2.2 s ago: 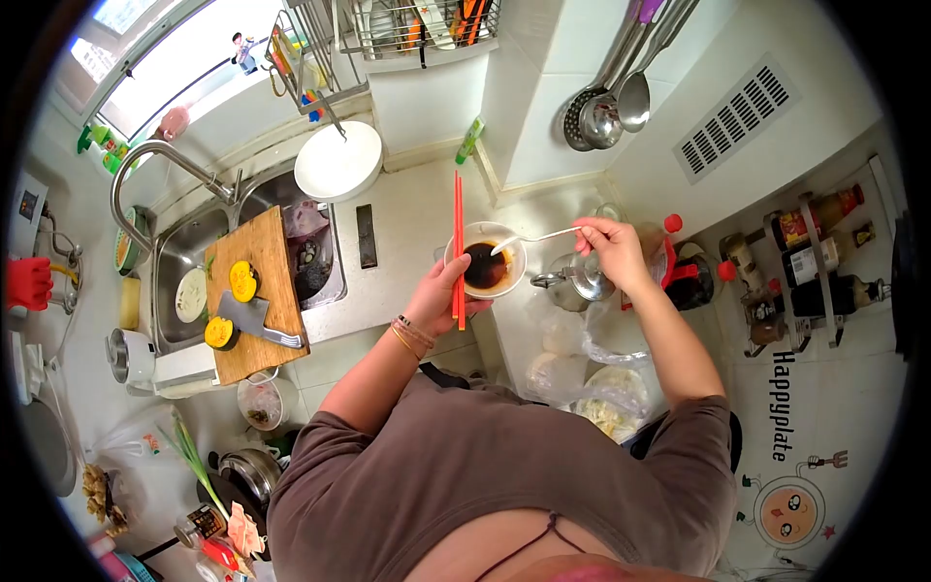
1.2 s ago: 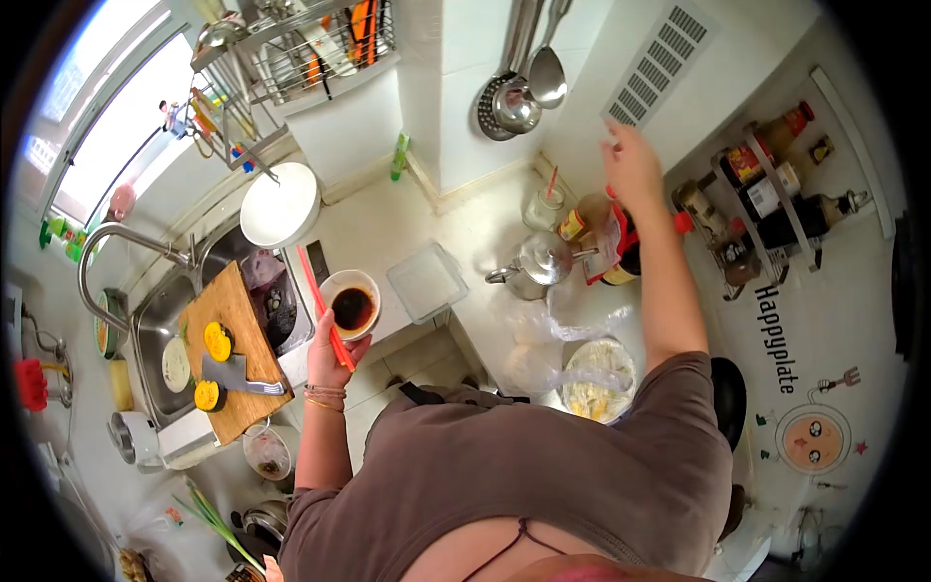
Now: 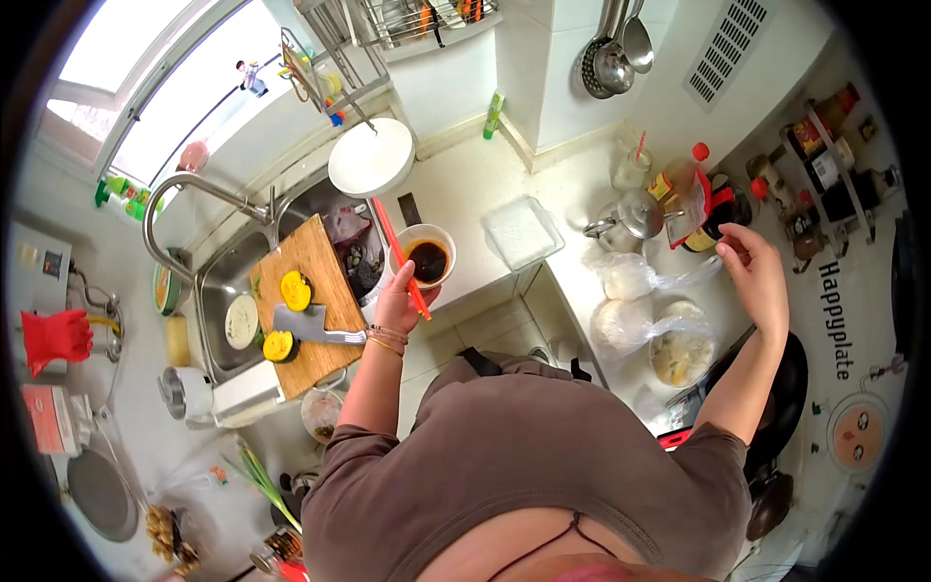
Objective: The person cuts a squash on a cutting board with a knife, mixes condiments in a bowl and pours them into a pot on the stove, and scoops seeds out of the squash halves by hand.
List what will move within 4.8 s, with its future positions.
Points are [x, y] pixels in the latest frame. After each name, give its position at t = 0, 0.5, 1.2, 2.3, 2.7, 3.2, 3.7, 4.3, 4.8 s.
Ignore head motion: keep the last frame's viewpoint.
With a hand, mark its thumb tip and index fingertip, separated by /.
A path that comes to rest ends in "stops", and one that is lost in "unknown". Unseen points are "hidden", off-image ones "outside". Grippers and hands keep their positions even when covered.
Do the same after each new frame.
small white bowl: [423, 256] [396, 259] [404, 270] [432, 285] [430, 299] [428, 319] [425, 343] hidden hidden
pair of red chopsticks: [402, 259] [378, 253] [387, 263] [417, 272] [414, 288] [410, 311] [405, 338] hidden hidden
left hand: [408, 263]/[416, 260] [392, 261]/[401, 257] [402, 270]/[410, 266] [410, 264]/[419, 273] [513, 355]/[514, 307] [498, 482]/[520, 460] [495, 474]/[504, 449] unknown
right hand: [721, 246]/[724, 230] [585, 338]/[595, 319] [516, 415]/[530, 403] [520, 491]/[536, 481] [507, 536]/[508, 528] [441, 512]/[428, 496] [474, 543]/[470, 541] outside/[662, 561] [809, 526]/[850, 465]

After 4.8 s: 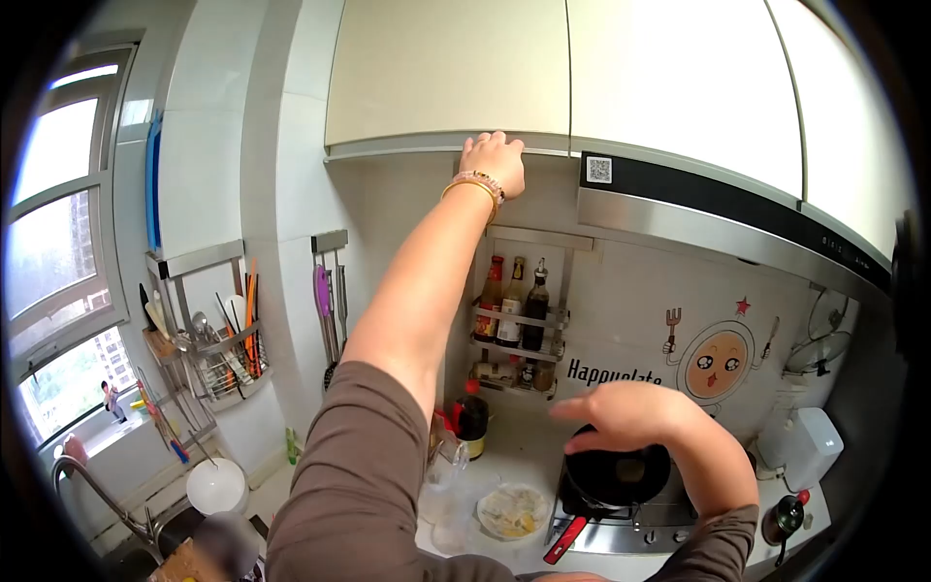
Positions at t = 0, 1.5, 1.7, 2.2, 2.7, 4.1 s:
cream cabinet door: [448, 76] [212, 92] [211, 94] [206, 94] [206, 97] hidden
glass jar of chili flakes: hidden [408, 128] [408, 128] [400, 129] [391, 129] [283, 563]
blue domed jar lid: hidden [408, 108] [408, 108] [399, 105] [389, 102] [276, 546]
left hand: [506, 173]/[511, 150] [162, 178]/[160, 150] [161, 179]/[159, 150] [164, 178]/[160, 148] [165, 178]/[161, 150] [298, 577]/[266, 539]
right hand: [570, 451]/[561, 414] [382, 125]/[394, 117] [369, 129]/[383, 121] [384, 122]/[402, 96] [375, 122]/[385, 90] [306, 563]/[262, 545]

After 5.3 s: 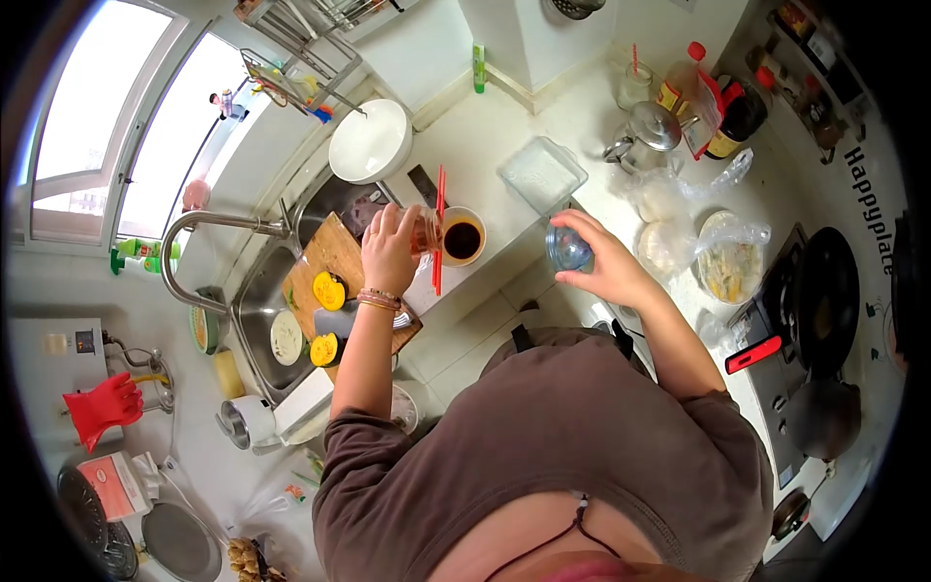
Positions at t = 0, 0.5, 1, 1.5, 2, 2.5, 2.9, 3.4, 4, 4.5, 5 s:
glass jar of chili flakes: [420, 233] [419, 230] [421, 225] [424, 230] [427, 234] [427, 235] [425, 237] [435, 238] [496, 217] outside hidden
blue domed jar lid: [569, 247] [572, 243] [571, 240] [570, 237] [570, 238] [566, 241] [566, 242] [532, 236] [502, 189] outside hidden
left hand: [415, 249]/[417, 208] [412, 245]/[417, 208] [414, 242]/[421, 204] [420, 250]/[423, 209] [420, 253]/[420, 211] [420, 254]/[418, 212] [424, 257]/[414, 215] [449, 268]/[414, 213] [497, 251]/[501, 172] [553, 5]/outside unknown

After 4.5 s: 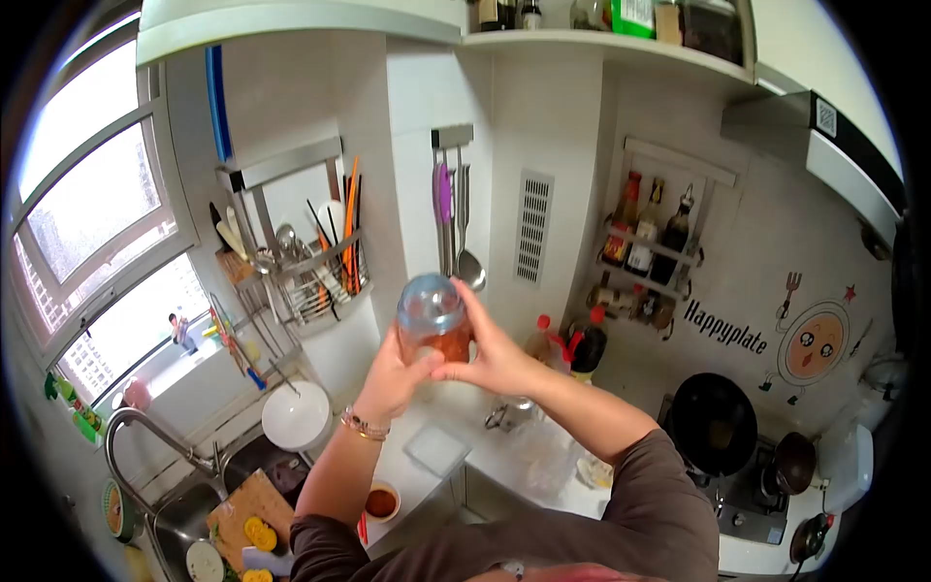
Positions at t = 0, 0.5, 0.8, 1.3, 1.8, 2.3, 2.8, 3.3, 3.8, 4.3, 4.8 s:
small white bowl: [380, 502] [380, 502] [380, 502] [380, 502] [380, 502] [378, 498] [361, 509] [319, 552] [255, 559] [270, 549] [286, 562]
pair of red chopsticks: [362, 527] [362, 527] [362, 527] [362, 527] [352, 499] [350, 487] [355, 528] [326, 554] [237, 563] [249, 568] outside
cream cabinet door: [305, 17] [305, 17] outside hidden hidden hidden hidden hidden hidden hidden hidden
glass jar of chili flakes: [438, 332] outside [537, 6] hidden hidden hidden hidden hidden hidden hidden hidden
blue domed jar lid: [431, 303] outside outside hidden hidden hidden hidden hidden hidden hidden hidden
left hand: [441, 355]/[425, 307] [228, 71]/[233, 63] [178, 57]/[188, 31] [559, 52]/outside [311, 495]/[306, 488] [366, 513]/[363, 501] [353, 528]/[344, 511] [318, 572]/[306, 553] [250, 576]/[245, 557] [254, 556]/[259, 536] [274, 574]/[274, 554]
right hand: [435, 381]/[452, 284] outside [522, 12]/outside [450, 243]/[438, 224] [379, 512]/[359, 501] [375, 488]/[376, 487] [377, 525]/[374, 521] [341, 542]/[345, 541] [259, 549]/[265, 550] [273, 559]/[279, 564] [303, 579]/[307, 580]

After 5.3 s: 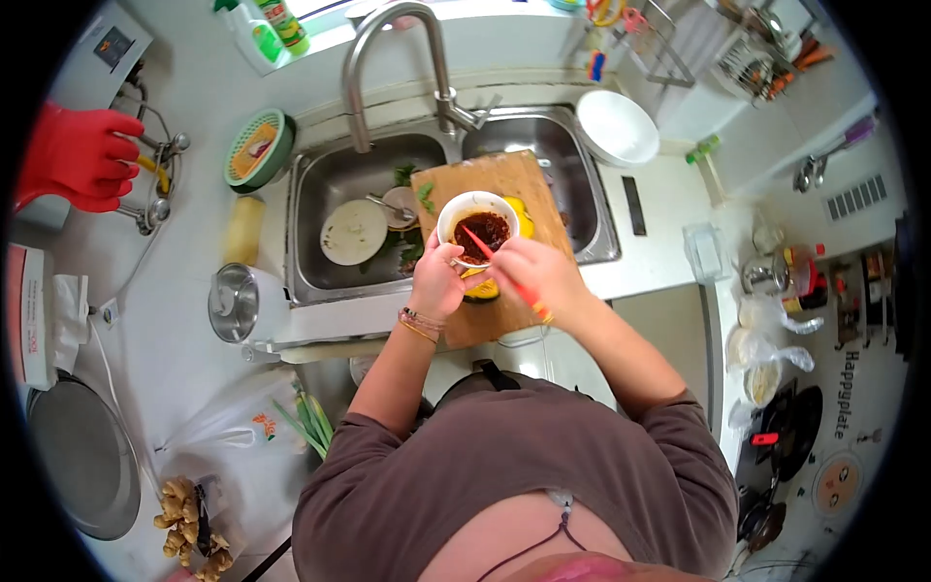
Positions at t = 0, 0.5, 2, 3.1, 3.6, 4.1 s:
small white bowl: [479, 228] [393, 180] [369, 184] [706, 450] [702, 559] [719, 577]
pair of red chopsticks: [508, 275] [386, 222] [365, 235] [728, 519] outside outside
left hand: [458, 244]/[456, 219] [397, 200]/[387, 183] [371, 203]/[367, 192] [700, 419]/[698, 414] [715, 537]/[706, 536] [733, 558]/[723, 562]
right hand: [499, 276]/[504, 267] [396, 242]/[390, 231] [497, 102]/[499, 105] [720, 504]/[718, 500] outside outside

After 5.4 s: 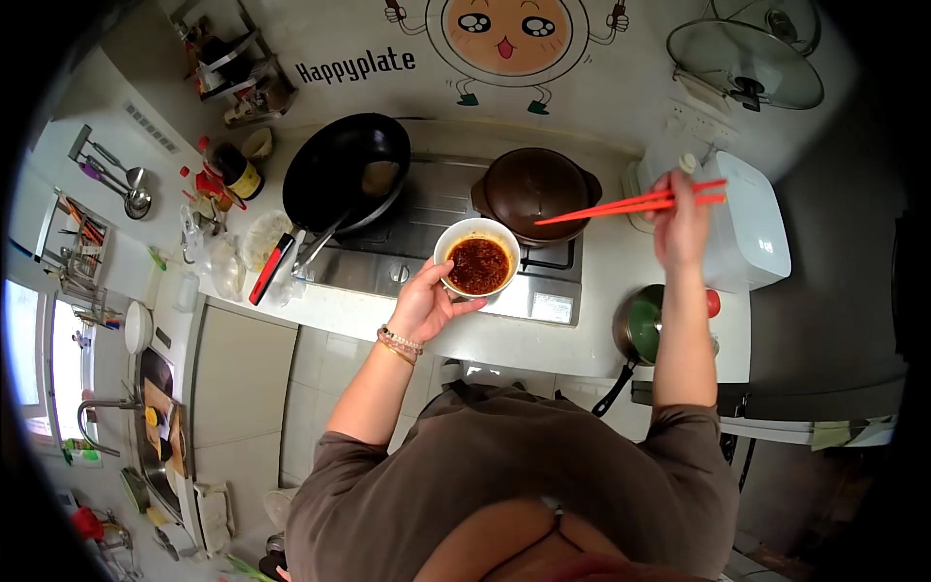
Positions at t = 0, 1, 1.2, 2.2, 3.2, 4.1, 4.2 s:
small white bowl: [477, 259] [430, 209] [433, 200] [521, 158] [538, 136] [570, 149] [569, 149]
pair of red chopsticks: [633, 204] [527, 156] [532, 150] [628, 267] [623, 279] [632, 256] [633, 253]
brown clay pot lid: [535, 191] [533, 191] [533, 189] [670, 189] [668, 203] [637, 188] [631, 188]
left hand: [448, 261]/[461, 253] [404, 213]/[418, 201] [406, 204]/[420, 193] [510, 140]/[503, 138] [533, 152]/[537, 114] [545, 174]/[577, 129] [539, 177]/[577, 131]
right hand: [679, 173]/[663, 182] [529, 184]/[541, 163] [534, 179]/[543, 158] [702, 210]/[680, 202] [702, 224]/[680, 212] [669, 207]/[663, 203] [664, 205]/[660, 203]

